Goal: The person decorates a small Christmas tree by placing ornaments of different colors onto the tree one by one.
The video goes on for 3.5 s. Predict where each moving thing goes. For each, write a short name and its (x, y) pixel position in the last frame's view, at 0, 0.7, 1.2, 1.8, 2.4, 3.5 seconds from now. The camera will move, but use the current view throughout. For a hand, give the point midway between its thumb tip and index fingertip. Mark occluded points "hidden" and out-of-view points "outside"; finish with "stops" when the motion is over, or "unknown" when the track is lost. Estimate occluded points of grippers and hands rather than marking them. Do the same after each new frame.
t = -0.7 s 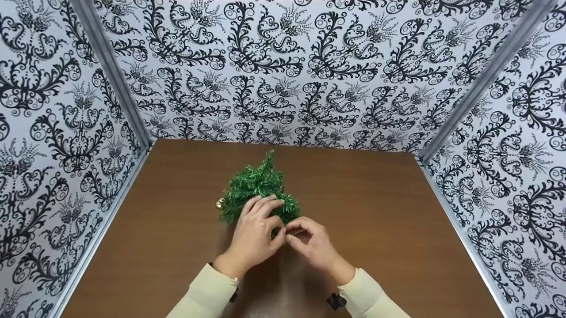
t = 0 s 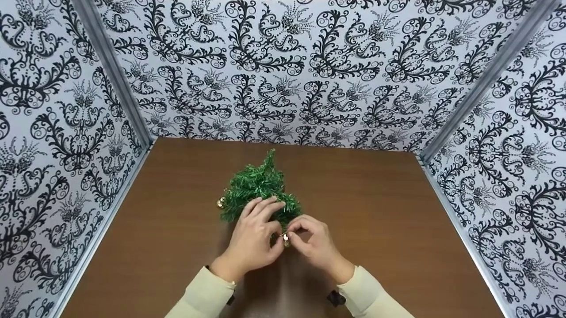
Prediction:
small gold ornament: (286, 238) (283, 249) (280, 242) (277, 240) (277, 240) (273, 245)
left hand: (280, 239) (275, 246) (271, 239) (269, 236) stops

